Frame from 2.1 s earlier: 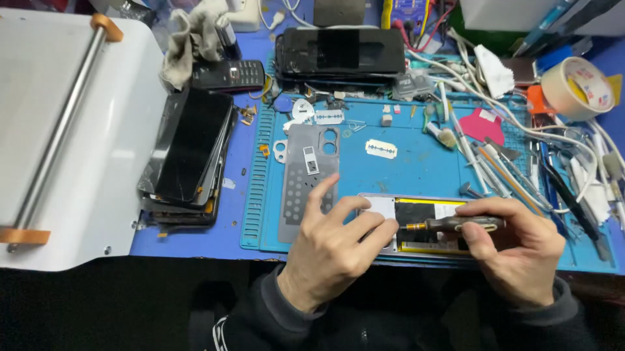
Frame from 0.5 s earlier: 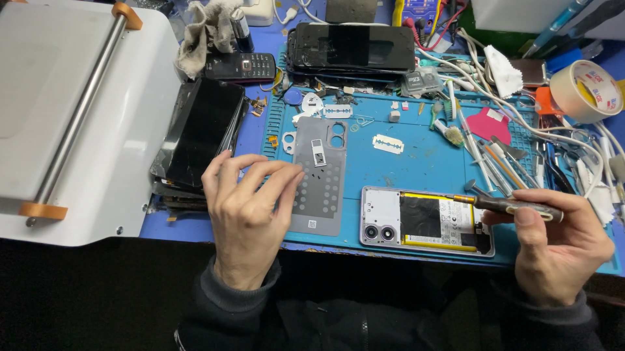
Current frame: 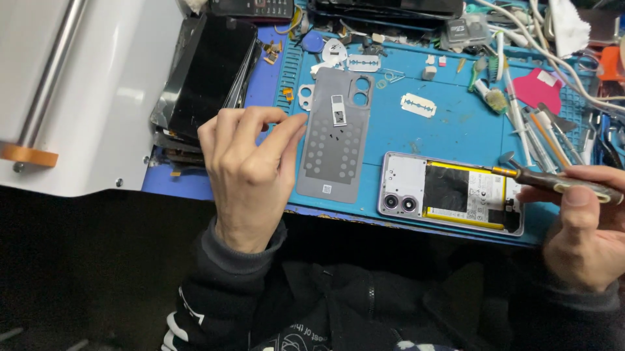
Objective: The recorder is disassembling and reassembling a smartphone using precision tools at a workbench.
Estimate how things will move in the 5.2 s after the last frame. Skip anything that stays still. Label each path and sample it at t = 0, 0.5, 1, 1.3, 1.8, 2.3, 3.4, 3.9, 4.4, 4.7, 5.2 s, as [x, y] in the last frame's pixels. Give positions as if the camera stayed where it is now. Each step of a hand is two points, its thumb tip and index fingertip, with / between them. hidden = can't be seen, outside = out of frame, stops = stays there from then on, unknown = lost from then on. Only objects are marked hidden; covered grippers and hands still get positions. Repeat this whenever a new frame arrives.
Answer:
brown-handled screwdriver with gold collar: [549, 182] [541, 183] [576, 169] [496, 133] [468, 145] [475, 148] stops
left hand: [299, 132]/[299, 117] [315, 144]/[329, 125] [308, 122]/[316, 90] [388, 163]/[381, 157] [390, 172]/[400, 156] [436, 190]/[471, 163] [439, 171]/[514, 155] [457, 195]/[500, 172] [442, 210]/[482, 200] [437, 223]/[481, 218] [436, 224]/[479, 216]
right hand: [577, 190]/[571, 183] [567, 190]/[563, 185] [599, 182]/[595, 173] [509, 147]/[523, 121] [482, 165]/[490, 132] [507, 172]/[513, 140] [501, 181]/[500, 176] [485, 185]/[481, 172] [481, 214]/[485, 201] [479, 239]/[482, 220] [480, 236]/[477, 222]

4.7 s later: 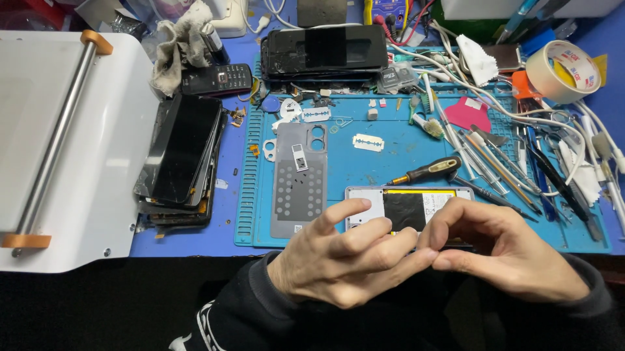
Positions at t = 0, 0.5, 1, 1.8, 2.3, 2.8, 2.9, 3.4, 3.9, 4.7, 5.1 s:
slim black precision screwdriver: [485, 194] [485, 194] [485, 194] [449, 218] [425, 234] [408, 252] [406, 251] [394, 253] [384, 255] [397, 257] [402, 258]
left hand: [390, 256]/[422, 247] [390, 256]/[421, 245] [389, 223]/[396, 190] [348, 226]/[361, 197] [355, 230]/[362, 209] [372, 237]/[377, 217] [386, 251]/[391, 226] [404, 251]/[399, 234] [389, 249]/[394, 234] [404, 261]/[396, 226] [373, 251]/[382, 242]
right hand: [441, 262]/[440, 244] [442, 258]/[438, 245] [580, 175]/[594, 166] unknown

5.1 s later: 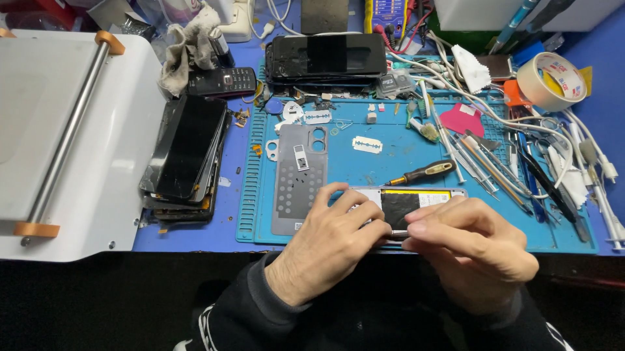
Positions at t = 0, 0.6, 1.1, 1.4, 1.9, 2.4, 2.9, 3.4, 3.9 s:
slim black precision screwdriver: [403, 232] [407, 233] [409, 228] [458, 212] [479, 199] [479, 202] [483, 199] [491, 198] [437, 182]
left hand: [375, 238]/[383, 230] [373, 236]/[380, 228] [375, 237]/[380, 228] [375, 238]/[375, 234] [378, 241]/[373, 237] [369, 232]/[368, 222] [292, 160]/[287, 157] [289, 165]/[287, 158] [386, 250]/[369, 186]
right hand: [414, 234]/[418, 215] [415, 237]/[420, 214] [416, 227]/[425, 197] [468, 204]/[511, 170] [499, 179]/[539, 155] [496, 183]/[534, 158] [500, 185]/[527, 166] [504, 183]/[514, 170] [449, 189]/[481, 168]

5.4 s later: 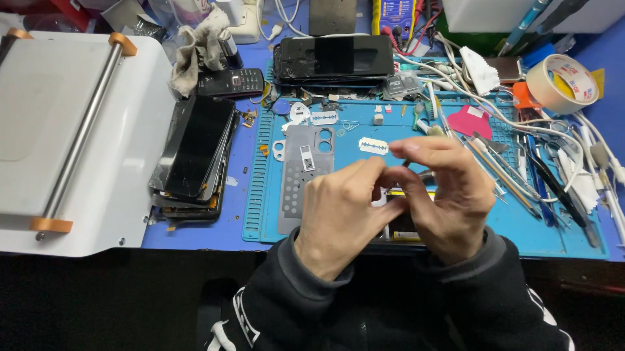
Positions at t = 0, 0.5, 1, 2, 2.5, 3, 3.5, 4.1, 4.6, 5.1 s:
slim black precision screwdriver: [398, 174] [400, 181] [398, 174] [402, 174] [418, 172] [477, 190] [475, 191] [480, 192] [434, 209] [405, 218]
left hand: [403, 194]/[382, 182] [373, 197]/[380, 188] [371, 195]/[379, 181] [370, 196]/[376, 187] [372, 196]/[374, 190] [384, 195]/[379, 193] [287, 169]/[286, 167] [286, 168]/[285, 167] [378, 262]/[347, 210] [378, 261]/[356, 210]
right hand: [403, 166]/[413, 151] [407, 164]/[411, 143] [409, 161]/[408, 139] [412, 165]/[411, 141] [424, 162]/[444, 130] [493, 175]/[522, 156] [490, 183]/[522, 161] [498, 186]/[516, 165] [460, 205]/[469, 189] [414, 208]/[433, 193]

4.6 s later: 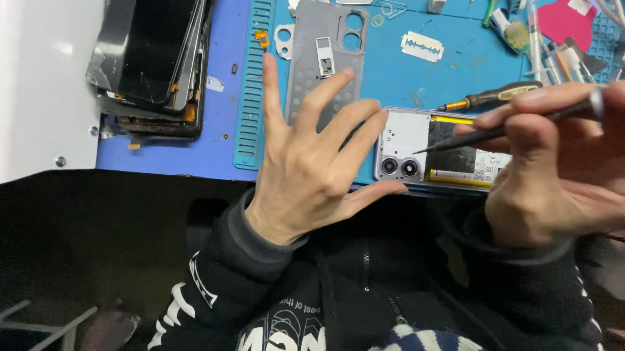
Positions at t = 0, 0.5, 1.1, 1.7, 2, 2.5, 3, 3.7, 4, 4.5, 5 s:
slim black precision screwdriver: [503, 130] [466, 138] [398, 122] [425, 125] [440, 121] [429, 130] [434, 129] [450, 122] [549, 122] [559, 122] hidden
left hand: [406, 190]/[378, 119] [406, 189]/[391, 120] [422, 133]/[418, 102] [419, 138]/[417, 111] [388, 138]/[396, 124] [385, 137]/[393, 127] [382, 137]/[393, 125] [383, 134]/[388, 127] [384, 134]/[386, 133] [396, 136]/[403, 100] [335, 132]/[364, 97]
right hand: [550, 127]/[572, 104] [481, 126]/[532, 104] [424, 121]/[447, 96] [423, 132]/[464, 105] [443, 128]/[472, 98] [445, 122]/[468, 91] [441, 132]/[465, 96] [461, 120]/[504, 78] [591, 106]/outside [553, 128]/[558, 88] [530, 111]/[521, 93]

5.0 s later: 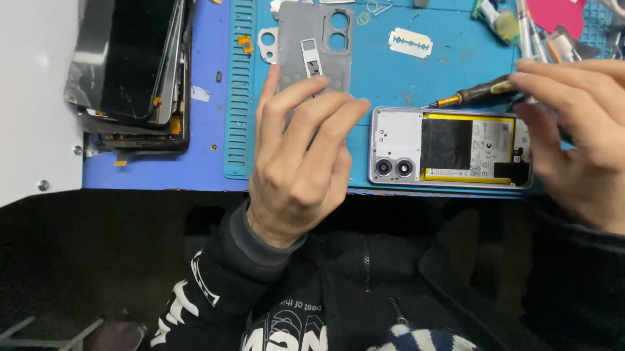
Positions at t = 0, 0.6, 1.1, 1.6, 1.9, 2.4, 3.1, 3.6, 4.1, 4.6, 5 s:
brown-handled screwdriver with gold collar: [480, 93] [453, 150] [439, 146] [443, 143] [477, 98] [444, 91] [462, 84] [462, 84] [462, 84] [462, 84] hidden
slim black precision screwdriver: hidden hidden hidden hidden hidden hidden [559, 128] [594, 130] [482, 107] [452, 118] [426, 113]
left hand: [331, 137]/[359, 101] [343, 145]/[362, 122] [341, 150]/[356, 129] [370, 162]/[368, 147] [301, 119]/[299, 97] [280, 113]/[285, 77] [335, 126]/[347, 94] [392, 171]/[379, 113] [409, 203]/[376, 117] [407, 199]/[379, 114] [407, 143]/[424, 94]
right hand: [534, 104]/[525, 86] [481, 163]/[434, 136] [452, 155]/[412, 138] [461, 142]/[412, 132] [486, 117]/[471, 92] [454, 104]/[450, 76] [570, 143]/[563, 114] [603, 135]/[605, 110] [467, 102]/[581, 68] [440, 117]/[539, 86] [409, 126]/[466, 83]

